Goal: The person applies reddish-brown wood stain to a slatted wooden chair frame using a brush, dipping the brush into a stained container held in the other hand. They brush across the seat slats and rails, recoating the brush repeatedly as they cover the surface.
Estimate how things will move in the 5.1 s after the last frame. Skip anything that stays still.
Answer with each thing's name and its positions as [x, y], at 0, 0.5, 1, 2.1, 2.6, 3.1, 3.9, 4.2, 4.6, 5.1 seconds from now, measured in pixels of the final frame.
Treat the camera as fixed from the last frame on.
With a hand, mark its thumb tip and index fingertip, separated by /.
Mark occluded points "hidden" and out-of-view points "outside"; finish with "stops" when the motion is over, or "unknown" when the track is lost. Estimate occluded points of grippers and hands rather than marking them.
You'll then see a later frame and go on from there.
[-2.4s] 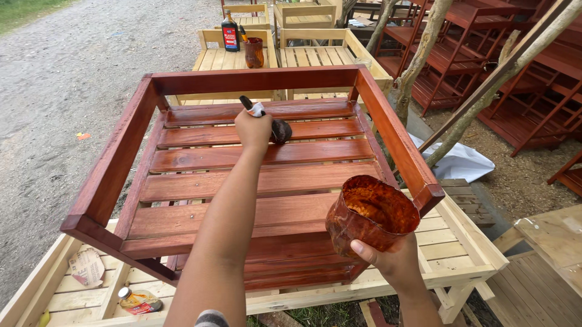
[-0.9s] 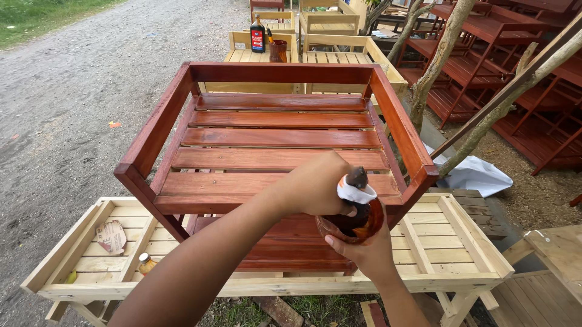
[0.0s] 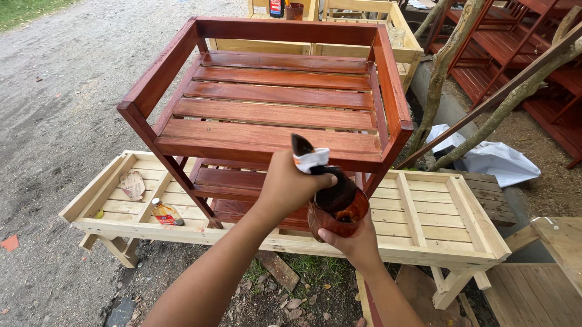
black-handled brush wrapped in cloth: [323, 173] [266, 125] [255, 112] [267, 108] [340, 102] [360, 108] [246, 99] [203, 96] [180, 93] [185, 85]
stained cut plastic container: [338, 213] [336, 195] [326, 194] [330, 195] [357, 209] [363, 216] [313, 183] [301, 181] [314, 187] [315, 184]
left hand: [331, 181]/[318, 173] [266, 115]/[256, 119] [260, 105]/[250, 102] [262, 107]/[256, 105] [349, 106]/[341, 100] [365, 120]/[361, 108] [246, 103]/[241, 94] [202, 96]/[199, 93] [179, 93]/[179, 89] [185, 90]/[180, 90]
right hand: [321, 231]/[344, 192] [318, 210]/[343, 179] [308, 208]/[332, 181] [312, 211]/[335, 183] [333, 223]/[362, 196] [340, 229]/[368, 202] [293, 200]/[316, 171] [282, 201]/[304, 171] [295, 203]/[317, 175] [295, 202]/[316, 174]

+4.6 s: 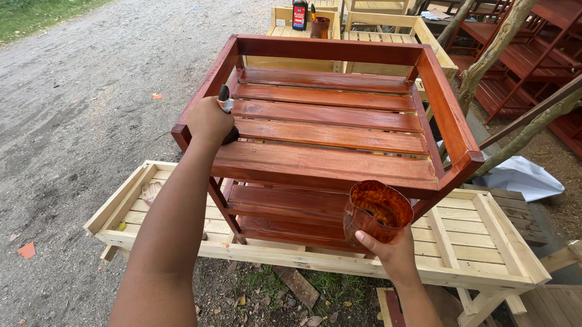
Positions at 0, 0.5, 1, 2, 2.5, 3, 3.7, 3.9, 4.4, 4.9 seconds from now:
black-handled brush wrapped in cloth: [226, 111] [231, 103] [221, 94] [354, 109] [251, 114] [293, 119] [245, 108] [304, 110] [425, 134] [280, 130]
stained cut plastic container: [377, 215] [376, 212] [386, 211] [412, 210] [378, 199] [379, 206] [405, 214] [417, 216] [428, 229] [443, 232]
left hand: [226, 112]/[225, 107] [231, 108]/[225, 108] [220, 98]/[219, 96] [367, 116]/[351, 111] [251, 109]/[246, 109] [291, 118]/[286, 116] [243, 107]/[242, 108] [303, 113]/[301, 115] [435, 134]/[428, 131] [292, 126]/[281, 126]
right hand: [358, 233]/[378, 201] [358, 231]/[375, 199] [367, 230]/[383, 200] [390, 228]/[410, 195] [359, 218]/[377, 187] [358, 224]/[376, 192] [383, 231]/[403, 200] [394, 234]/[417, 202] [405, 244]/[429, 216] [420, 246]/[443, 218]

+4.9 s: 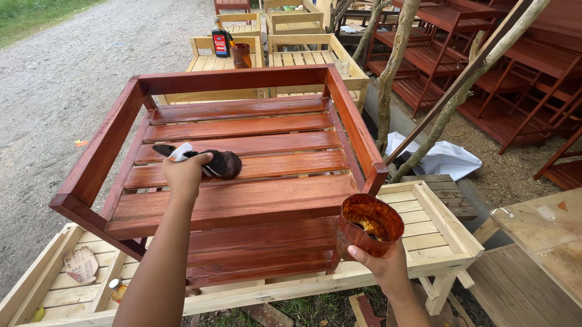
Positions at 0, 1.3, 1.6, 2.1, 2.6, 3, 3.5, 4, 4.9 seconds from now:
black-handled brush wrapped in cloth: [198, 159] [306, 140] [223, 145] [141, 145] [314, 153] [321, 151] [155, 156] [332, 222] [367, 272]
stained cut plastic container: [368, 229] [389, 248] [364, 236] [353, 236] [382, 242] [391, 242] [368, 243] [357, 249] [368, 263]
left hand: [210, 153]/[198, 155] [312, 137]/[304, 140] [230, 142]/[223, 144] [137, 146]/[134, 150] [313, 152]/[306, 150] [325, 147]/[322, 148] [167, 153]/[156, 155] [346, 238]/[340, 218] [357, 277]/[363, 263]
right hand: [351, 248]/[367, 215] [369, 266]/[387, 233] [347, 257]/[361, 222] [338, 256]/[353, 223] [364, 261]/[382, 228] [372, 261]/[389, 228] [351, 265]/[366, 228] [341, 276]/[362, 231] [337, 292]/[363, 238]

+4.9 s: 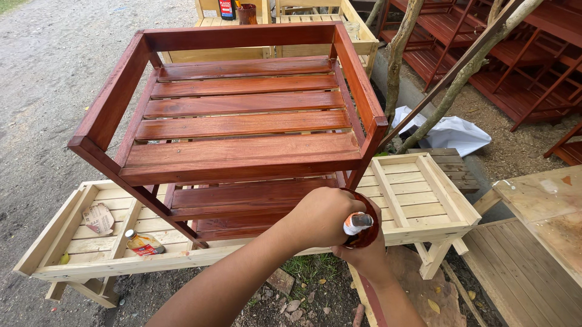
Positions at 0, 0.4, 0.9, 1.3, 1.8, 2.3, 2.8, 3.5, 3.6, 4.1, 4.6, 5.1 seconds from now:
black-handled brush wrapped in cloth: [356, 226] [297, 164] [234, 144] [130, 137] [367, 130] [156, 139] [201, 132] [199, 129] [201, 129] [215, 127] [344, 118] [269, 123]
stained cut plastic container: [358, 221] [339, 217] [337, 211] [341, 207] [369, 210] [333, 199] [304, 188] [303, 189] [304, 188] [342, 202] [366, 224] [367, 222]
left hand: [346, 230]/[352, 219] [308, 166]/[299, 161] [244, 134]/[232, 138] [140, 133]/[133, 133] [372, 127]/[361, 132] [161, 136]/[152, 137] [195, 133]/[189, 134] [208, 120]/[207, 123] [208, 120]/[207, 123] [228, 117]/[221, 123] [352, 118]/[346, 118] [279, 120]/[272, 122]
right hand: [328, 244]/[356, 198] [324, 235]/[345, 201] [323, 232]/[341, 199] [327, 228]/[346, 195] [353, 229]/[375, 197] [319, 219]/[334, 186] [290, 211]/[302, 174] [291, 211]/[302, 176] [292, 211]/[303, 176] [326, 222]/[338, 190] [348, 245]/[366, 212] [348, 243]/[367, 208]

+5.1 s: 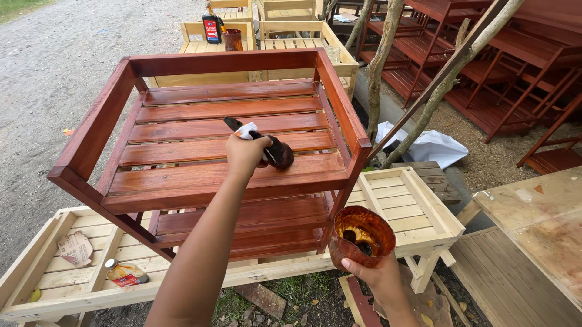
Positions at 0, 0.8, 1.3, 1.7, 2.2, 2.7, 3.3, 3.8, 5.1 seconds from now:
black-handled brush wrapped in cloth: [259, 143] [308, 139] [312, 139] [320, 150] [322, 138] [330, 136] [318, 152] [335, 159] [341, 154]
stained cut plastic container: [362, 239] [367, 245] [371, 244] [369, 239] [375, 243] [395, 250] [381, 242] [368, 229] [337, 218]
left hand: [270, 139]/[262, 141] [316, 134]/[309, 135] [320, 135]/[311, 137] [328, 150]/[317, 149] [332, 142]/[321, 140] [340, 149]/[333, 133] [312, 167]/[315, 151] [339, 173]/[340, 156] [341, 158]/[340, 151]
right hand: [344, 262]/[361, 224] [349, 267]/[362, 235] [353, 266]/[374, 228] [351, 263]/[366, 223] [358, 268]/[370, 229] [377, 273]/[390, 236] [361, 263]/[379, 228] [350, 249]/[368, 214] [321, 240]/[337, 207]

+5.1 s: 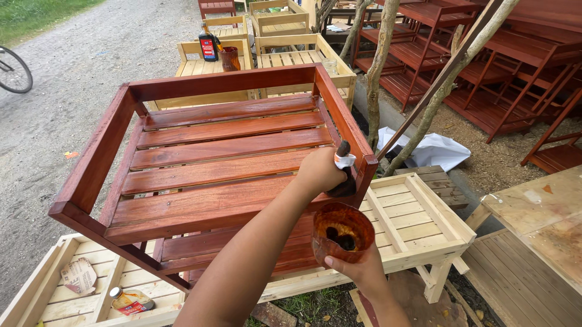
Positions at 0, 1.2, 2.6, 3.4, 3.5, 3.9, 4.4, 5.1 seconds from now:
black-handled brush wrapped in cloth: [343, 168] [231, 184] [139, 185] [146, 180] [142, 180] [152, 180] [138, 181] [146, 166]
stained cut plastic container: [343, 235] [318, 249] [294, 231] [292, 226] [289, 227] [288, 228] [302, 223] [307, 226]
left hand: [344, 172]/[342, 165] [240, 195]/[239, 180] [150, 181]/[134, 175] [157, 175]/[149, 178] [152, 178]/[143, 181] [163, 171]/[150, 175] [148, 170]/[141, 180] [152, 165]/[143, 172]
right hand: [328, 259]/[342, 223] [306, 274]/[321, 232] [284, 254]/[294, 214] [282, 250]/[290, 210] [279, 252]/[289, 210] [280, 253]/[289, 212] [293, 246]/[299, 212] [296, 250]/[304, 211]

